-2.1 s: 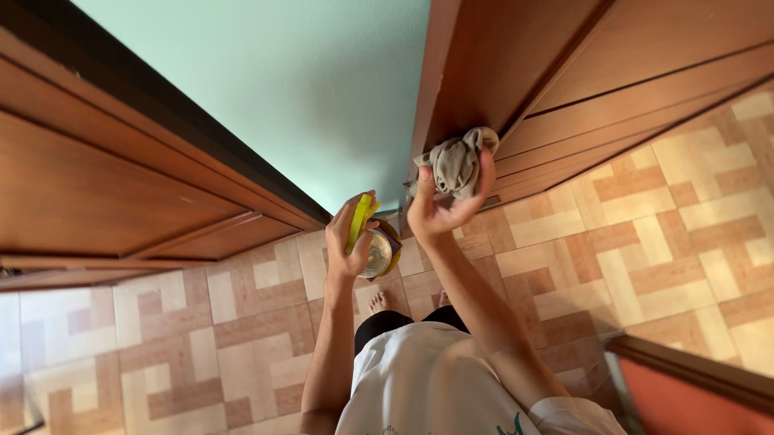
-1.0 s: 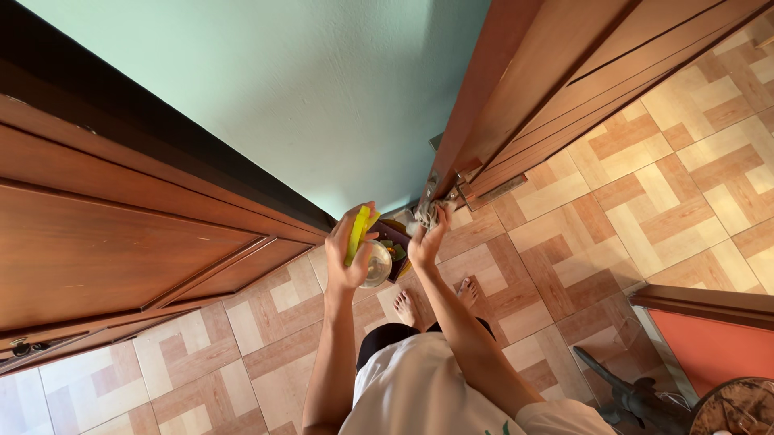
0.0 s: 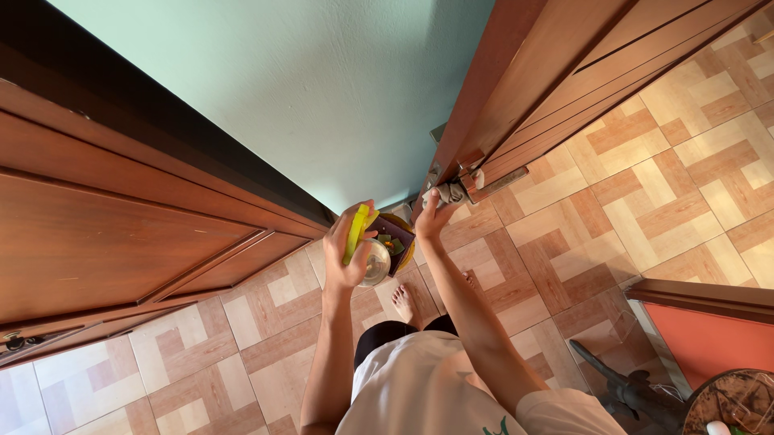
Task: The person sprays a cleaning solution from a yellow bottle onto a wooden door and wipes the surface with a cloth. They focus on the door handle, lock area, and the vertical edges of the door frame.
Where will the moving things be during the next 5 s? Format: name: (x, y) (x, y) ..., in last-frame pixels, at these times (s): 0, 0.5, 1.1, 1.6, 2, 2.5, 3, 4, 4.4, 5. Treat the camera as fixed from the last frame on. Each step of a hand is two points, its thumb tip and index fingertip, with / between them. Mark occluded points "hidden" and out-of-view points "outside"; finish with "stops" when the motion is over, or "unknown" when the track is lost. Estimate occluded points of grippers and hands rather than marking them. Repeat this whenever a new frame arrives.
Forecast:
spray bottle with yellow trigger: (366, 248) (371, 244) (376, 244) (381, 243) (393, 242) (403, 249) (427, 245) (445, 247) (443, 249) (426, 261)
grey cleaning cloth: (450, 193) (440, 198) (443, 194) (426, 205) (437, 235) (441, 202) (447, 194) (452, 192) (484, 192) (448, 169)
wooden door with metal lever handle: (571, 79) (565, 77) (556, 79) (533, 86) (519, 95) (514, 92) (525, 77) (518, 65) (525, 63) (525, 62)
left hand: (361, 240)/(368, 202) (366, 238)/(375, 200) (372, 240)/(382, 200) (377, 237)/(386, 202) (390, 236)/(400, 202) (403, 243)/(408, 207) (423, 240)/(422, 203) (442, 241)/(438, 205) (437, 242)/(433, 209) (421, 257)/(413, 223)
right hand: (436, 189)/(456, 179) (435, 196)/(439, 188) (432, 194)/(442, 185) (419, 211)/(425, 202) (438, 244)/(450, 227) (427, 227)/(448, 188) (433, 212)/(460, 202) (436, 208)/(454, 183) (469, 204)/(476, 193) (420, 182)/(415, 176)

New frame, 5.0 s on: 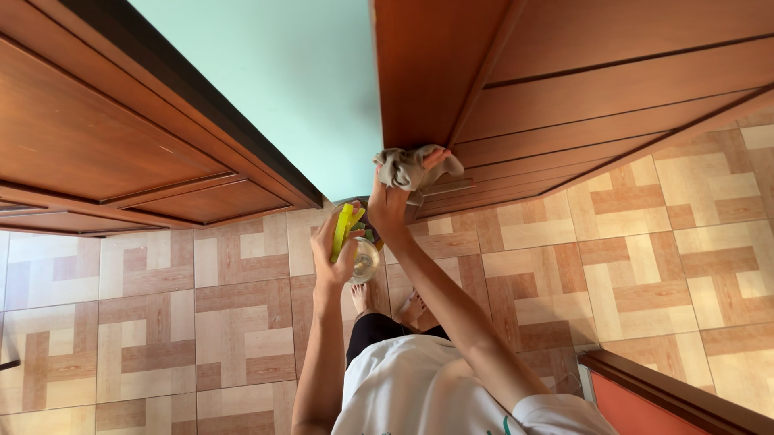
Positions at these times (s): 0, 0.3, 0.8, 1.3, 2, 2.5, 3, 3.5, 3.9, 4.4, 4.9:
spray bottle with yellow trigger: (352, 245) (336, 243) (341, 234) (335, 237) (336, 236) (339, 237) (344, 238) (345, 237) (353, 239) (353, 239) (333, 242)
grey cleaning cloth: (411, 167) (405, 169) (404, 192) (424, 190) (391, 190) (385, 192) (387, 199) (425, 208) (452, 228) (448, 186) (407, 189)
wooden door with metal lever handle: (514, 88) (516, 84) (513, 93) (513, 93) (501, 102) (493, 99) (488, 99) (486, 97) (486, 103) stops
left hand: (349, 239)/(352, 204) (329, 236)/(332, 202) (337, 225)/(343, 190) (329, 228)/(335, 193) (333, 229)/(343, 194) (337, 228)/(346, 192) (341, 231)/(351, 197) (341, 229)/(353, 194) (352, 233)/(364, 196) (350, 237)/(362, 200) (329, 237)/(337, 199)
right hand: (379, 169)/(377, 162) (377, 181)/(381, 171) (406, 209)/(410, 182) (403, 215)/(421, 178) (383, 204)/(405, 204) (386, 215)/(408, 208) (387, 187)/(398, 185) (412, 212)/(421, 191) (452, 233)/(468, 210) (440, 207)/(457, 198) (368, 204)/(397, 178)

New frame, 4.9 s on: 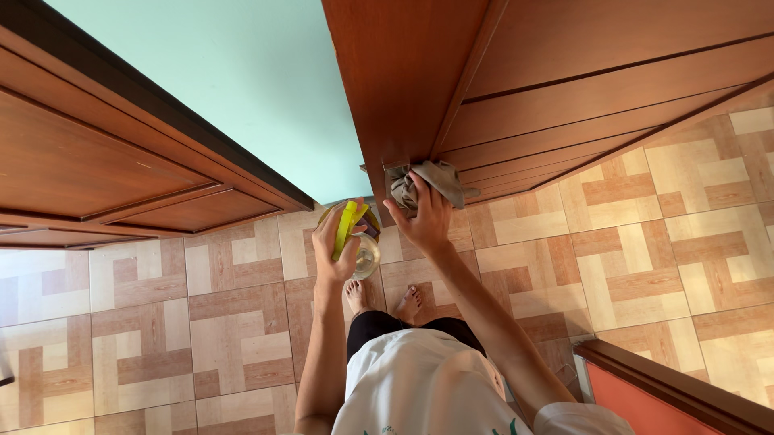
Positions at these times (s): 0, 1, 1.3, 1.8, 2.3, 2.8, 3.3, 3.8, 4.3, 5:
spray bottle with yellow trigger: (356, 242) (358, 245) (356, 246) (362, 246) (365, 246) (366, 245) (370, 243) (375, 245) (375, 247) (381, 252)
grey cleaning cloth: (423, 185) (416, 186) (421, 188) (411, 198) (401, 202) (399, 198) (399, 202) (397, 199) (402, 200) (424, 205)
wooden door with metal lever handle: (496, 97) (489, 98) (489, 93) (492, 97) (486, 98) (484, 99) (480, 98) (476, 96) (474, 98) (482, 103)
left hand: (352, 237)/(357, 199) (358, 237)/(363, 201) (354, 241)/(360, 204) (359, 242)/(368, 204) (363, 242)/(373, 206) (364, 239)/(375, 203) (368, 238)/(376, 201) (373, 239)/(382, 202) (377, 244)/(381, 205) (383, 249)/(388, 208)
right hand: (385, 202)/(413, 175) (408, 195)/(410, 175) (430, 208)/(415, 187) (400, 217)/(422, 173) (404, 219)/(413, 204) (402, 194)/(405, 186) (403, 219)/(409, 207) (400, 209)/(402, 184) (397, 211)/(403, 191) (420, 220)/(418, 218)

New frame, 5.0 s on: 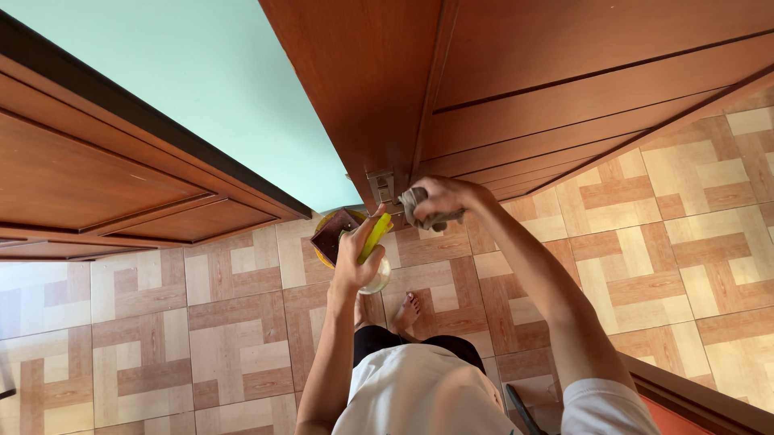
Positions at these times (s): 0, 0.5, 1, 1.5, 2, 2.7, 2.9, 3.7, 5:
spray bottle with yellow trigger: (375, 251) (381, 249) (382, 245) (379, 246) (345, 240) (291, 223) (289, 218) (318, 213) (414, 210)
grey cleaning cloth: (420, 205) (428, 196) (434, 178) (475, 179) (398, 195) (367, 187) (367, 185) (419, 227) (476, 179)
wooden door with metal lever handle: (475, 103) (483, 100) (488, 99) (490, 100) (492, 107) (465, 108) (463, 105) (479, 109) (497, 84)
left hand: (377, 248)/(382, 207) (383, 247)/(387, 199) (384, 244)/(388, 198) (382, 243)/(392, 213) (345, 238)/(361, 203) (290, 221)/(316, 186) (289, 217)/(317, 181) (320, 211)/(353, 177) (419, 198)/(431, 180)
right hand: (415, 220)/(414, 219) (422, 194)/(420, 198) (431, 173)/(429, 178) (472, 175)/(481, 165) (377, 203)/(402, 183) (358, 184)/(372, 181) (359, 177)/(372, 175) (425, 230)/(439, 213) (489, 182)/(498, 162)

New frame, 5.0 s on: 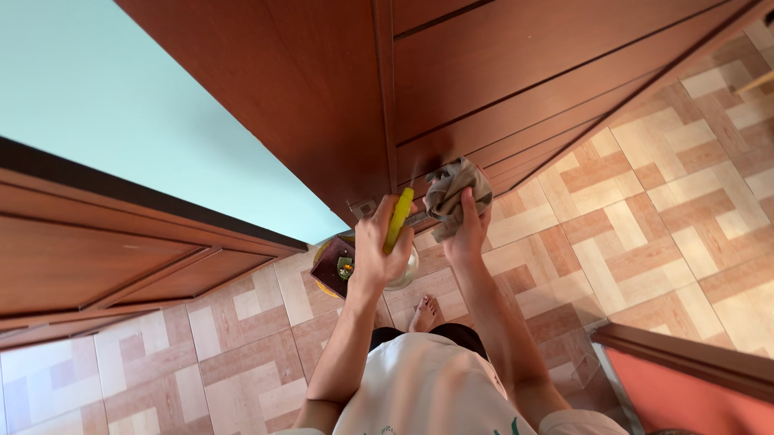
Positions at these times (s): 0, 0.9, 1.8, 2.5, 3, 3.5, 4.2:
spray bottle with yellow trigger: (399, 239) (376, 252) (370, 251) (353, 241) (354, 236) (357, 238) (375, 234)
grey cleaning cloth: (455, 193) (406, 199) (414, 199) (409, 188) (431, 164) (489, 152) (439, 177)
wooden door with metal lever handle: (453, 103) (429, 104) (443, 104) (442, 103) (439, 101) (436, 102) (418, 99)
left hand: (401, 227)/(409, 208) (373, 259)/(378, 220) (368, 264)/(379, 223) (350, 252)/(362, 201) (351, 249)/(373, 195) (354, 249)/(378, 201) (370, 248)/(393, 209)
right hand: (467, 194)/(472, 173) (400, 205)/(405, 190) (403, 201)/(420, 187) (396, 182)/(420, 174) (420, 169)/(453, 153) (479, 153)/(510, 140) (426, 175)/(445, 163)

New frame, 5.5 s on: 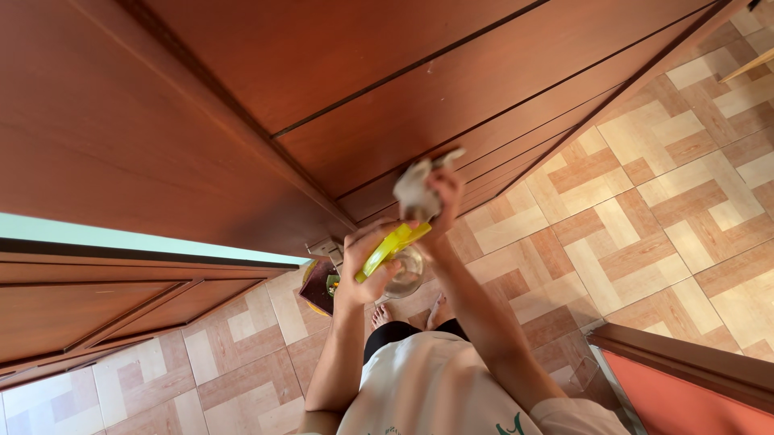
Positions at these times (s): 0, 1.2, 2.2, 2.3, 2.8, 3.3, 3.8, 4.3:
spray bottle with yellow trigger: (397, 259) (392, 262) (396, 282) (398, 283) (392, 304) (370, 315) (360, 318) (374, 300)
grey cleaning cloth: (418, 187) (489, 148) (405, 208) (406, 216) (397, 223) (384, 242) (482, 189) (392, 233)
wooden door with metal lever handle: (387, 121) (348, 132) (357, 149) (364, 147) (396, 154) (394, 158) (395, 157) (399, 150)
left hand: (394, 270)/(409, 223) (385, 267)/(402, 224) (391, 295)/(405, 249) (396, 295)/(408, 249) (390, 322)/(396, 270) (366, 330)/(373, 278) (355, 335)/(367, 283) (370, 313)/(387, 265)
right hand: (403, 213)/(430, 182) (471, 151)/(505, 136) (392, 215)/(408, 196) (397, 218)/(406, 206) (386, 221)/(402, 210) (371, 249)/(381, 237) (465, 183)/(497, 174) (379, 237)/(401, 223)

